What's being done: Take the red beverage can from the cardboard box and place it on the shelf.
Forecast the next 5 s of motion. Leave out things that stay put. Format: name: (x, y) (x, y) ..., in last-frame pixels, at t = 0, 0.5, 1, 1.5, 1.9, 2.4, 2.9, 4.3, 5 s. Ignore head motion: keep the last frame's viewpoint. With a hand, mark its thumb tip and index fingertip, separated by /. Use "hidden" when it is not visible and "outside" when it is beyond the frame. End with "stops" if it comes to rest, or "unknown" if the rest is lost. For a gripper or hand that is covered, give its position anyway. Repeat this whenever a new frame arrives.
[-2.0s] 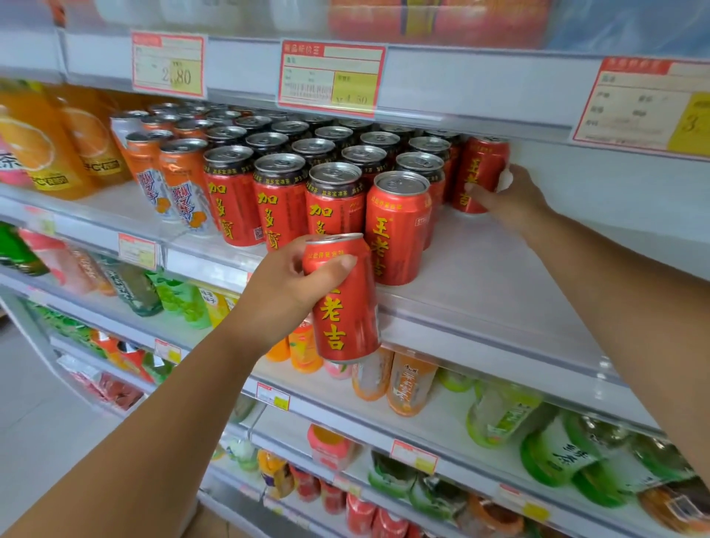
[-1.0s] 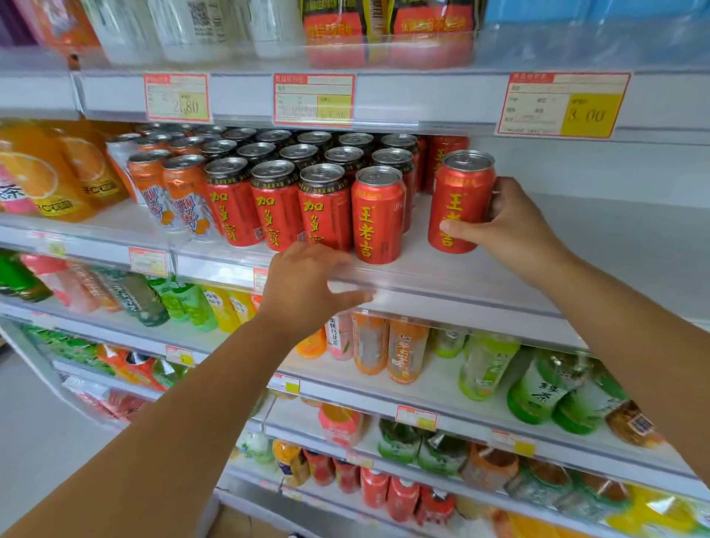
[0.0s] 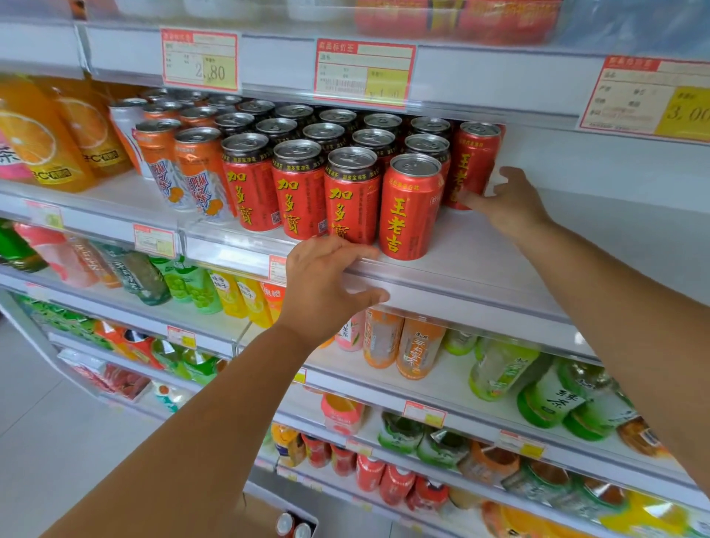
red Wanglaoji beverage can: hidden (281, 524) (281, 524) (276, 528) (276, 530) (224, 483) (210, 369) (477, 197) (485, 152)
red Wanglaoji beverage can: hidden outside outside outside outside (191, 513) (133, 372) (355, 261) (380, 258)
left hand: (390, 292)/(376, 253) (214, 465)/(218, 439) outside outside outside (204, 526)/(190, 502) (152, 408)/(162, 341) (372, 258)/(362, 219) (396, 254)/(390, 217)
right hand: (455, 193)/(496, 172) (266, 435)/(260, 413) outside/(275, 537) outside/(277, 514) outside/(275, 522) (229, 505)/(231, 467) (216, 403)/(233, 330) (457, 212)/(494, 182) (434, 260)/(446, 200)

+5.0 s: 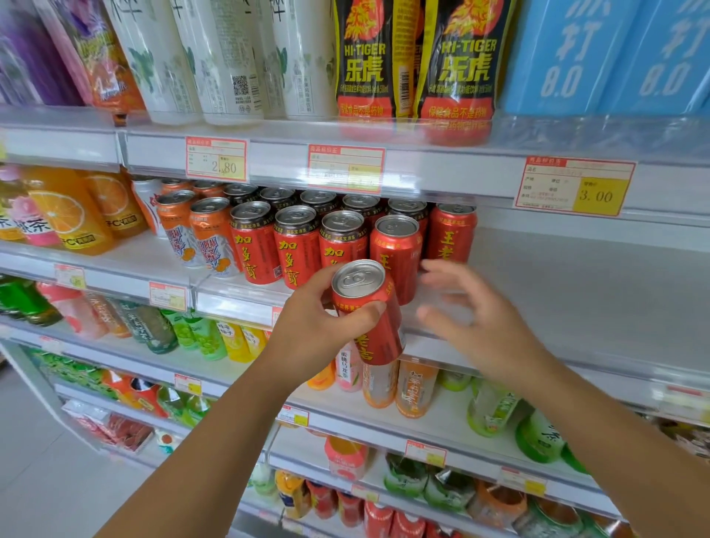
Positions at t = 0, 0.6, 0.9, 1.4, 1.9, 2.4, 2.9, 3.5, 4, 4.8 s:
red Wanglaoji beverage can: (367, 311) (460, 266) (444, 268) (445, 252) stops
red Wanglaoji beverage can: outside outside outside outside outside outside outside outside (225, 472) (568, 322)
red Wanglaoji beverage can: outside outside outside outside outside outside outside outside (171, 518) (363, 333)
left hand: (381, 308)/(375, 273) (377, 337)/(358, 302) (370, 337)/(358, 306) (343, 322)/(341, 298) outside outside outside outside outside/(183, 492) (382, 337)/(380, 289)
right hand: (414, 310)/(422, 257) (441, 290)/(468, 254) (427, 289)/(454, 255) (449, 297)/(481, 262) outside outside outside outside (219, 500)/(235, 447) (544, 323)/(588, 270)

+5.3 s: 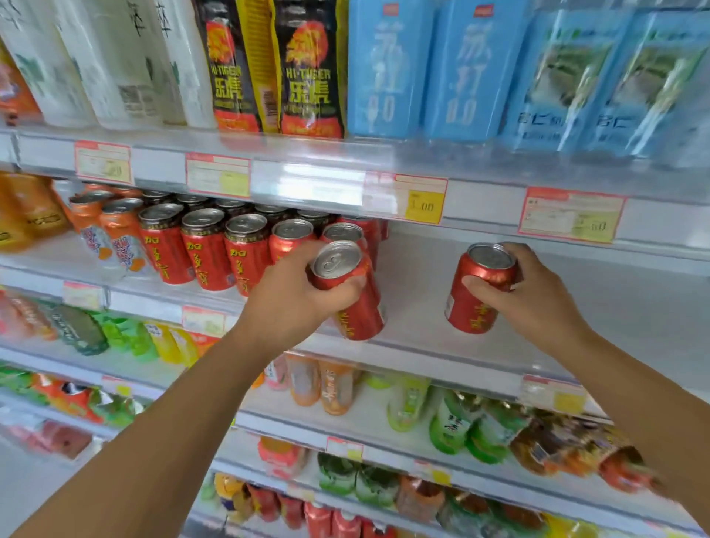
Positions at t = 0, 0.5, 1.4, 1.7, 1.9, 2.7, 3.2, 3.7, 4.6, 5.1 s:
red Wanglaoji beverage can: (480, 287) (497, 285) (433, 245) (421, 227) (417, 223) (412, 215) (412, 215) (412, 215) (412, 215) hidden
red Wanglaoji beverage can: (347, 289) (421, 281) (387, 283) (390, 282) (389, 281) (390, 280) (404, 278) (406, 236) (384, 240) (384, 240)
left hand: (364, 281)/(351, 263) (451, 270)/(418, 253) (409, 316)/(370, 278) (413, 315)/(373, 271) (411, 317)/(372, 276) (414, 316)/(377, 278) (406, 326)/(385, 281) (386, 348)/(367, 316) (256, 403)/(262, 390) outside
right hand: (465, 280)/(485, 250) (483, 303)/(504, 256) (420, 263)/(443, 227) (409, 241)/(433, 214) (404, 236)/(427, 209) (416, 243)/(429, 222) (398, 296)/(405, 258) (396, 246)/(416, 227) (365, 316)/(358, 289) outside

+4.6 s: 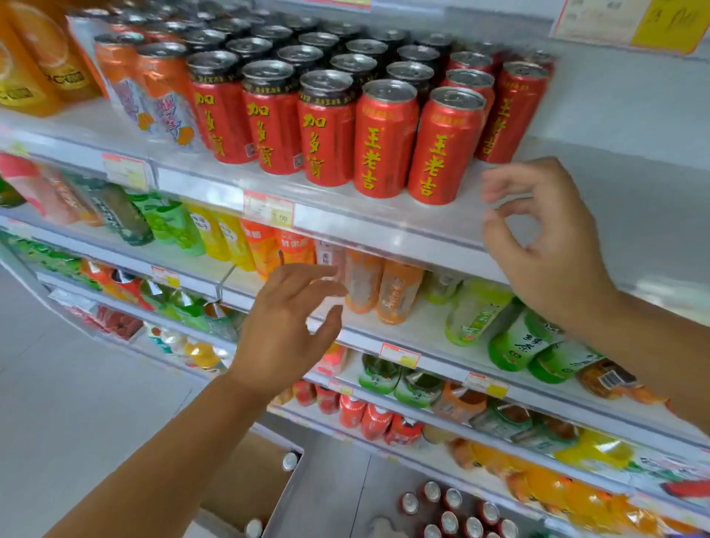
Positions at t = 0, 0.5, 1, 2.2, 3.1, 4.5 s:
red Wanglaoji beverage can: (290, 461) (290, 461) (279, 464) (239, 420) (674, 264) (512, 144)
red Wanglaoji beverage can: (254, 528) (254, 528) (247, 519) (198, 445) (418, 260) (424, 173)
left hand: (337, 304)/(341, 291) (182, 512)/(184, 493) (249, 514)/(246, 509) (208, 452)/(194, 430) (447, 287)/(431, 204) (449, 177)/(441, 112)
right hand: (491, 211)/(486, 175) (269, 460)/(271, 439) (272, 476)/(273, 462) (235, 438)/(239, 401) (639, 288)/outside (483, 162)/(540, 123)

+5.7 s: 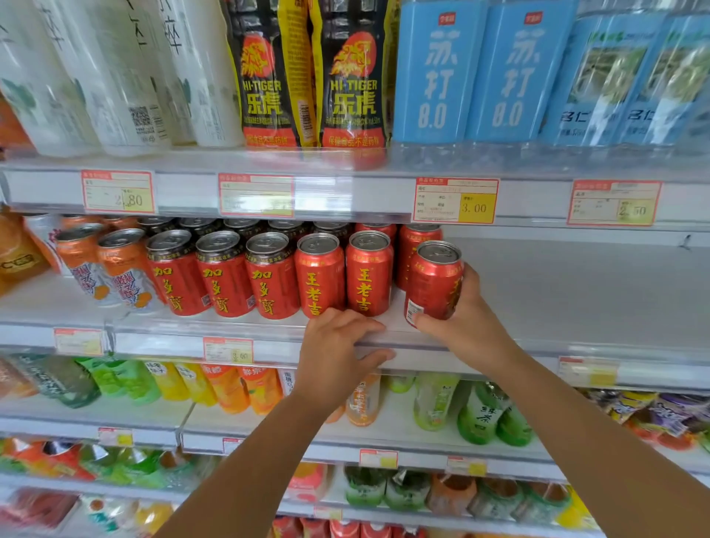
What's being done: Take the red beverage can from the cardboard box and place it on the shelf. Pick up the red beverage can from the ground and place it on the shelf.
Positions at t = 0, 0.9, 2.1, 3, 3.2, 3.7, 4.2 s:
red Wanglaoji beverage can: (432, 285) (418, 278) stops
red beverage can: hidden hidden outside outside outside (667, 522) (591, 313)
left hand: (395, 349)/(385, 327) (391, 350)/(381, 321) outside outside outside outside/(679, 490) (637, 336)/(614, 278)
right hand: (408, 316)/(442, 262) (415, 309)/(451, 270) outside outside outside outside outside

